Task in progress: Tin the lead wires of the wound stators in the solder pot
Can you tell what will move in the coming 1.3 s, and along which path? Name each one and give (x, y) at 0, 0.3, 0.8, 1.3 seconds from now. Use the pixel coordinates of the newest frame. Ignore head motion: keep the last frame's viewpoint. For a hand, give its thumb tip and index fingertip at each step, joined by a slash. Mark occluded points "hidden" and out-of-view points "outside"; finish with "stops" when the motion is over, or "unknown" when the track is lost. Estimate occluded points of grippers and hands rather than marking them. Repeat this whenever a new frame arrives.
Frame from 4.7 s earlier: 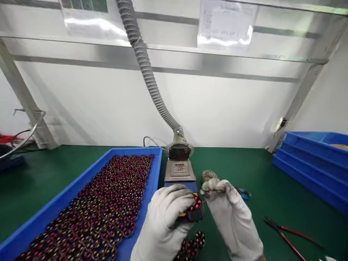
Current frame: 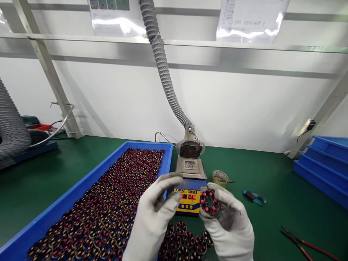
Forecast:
black stator with red windings: (209, 202) (201, 209) (204, 209) (201, 209)
left hand: (178, 193)/(181, 183) (197, 191)/(200, 189) (187, 190)/(182, 184) (190, 186)/(189, 180)
right hand: (206, 208)/(217, 194) (206, 212)/(205, 211) (204, 213)/(213, 209) (201, 217)/(209, 209)

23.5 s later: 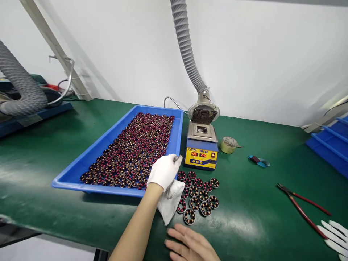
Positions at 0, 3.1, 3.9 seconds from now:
black stator with red windings: hidden (194, 174) (233, 155)
left hand: (180, 157)/(177, 167) (188, 176)/(193, 168) (230, 163)/(230, 147)
right hand: (190, 234)/(179, 225) (235, 168)/(225, 163) (242, 163)/(235, 149)

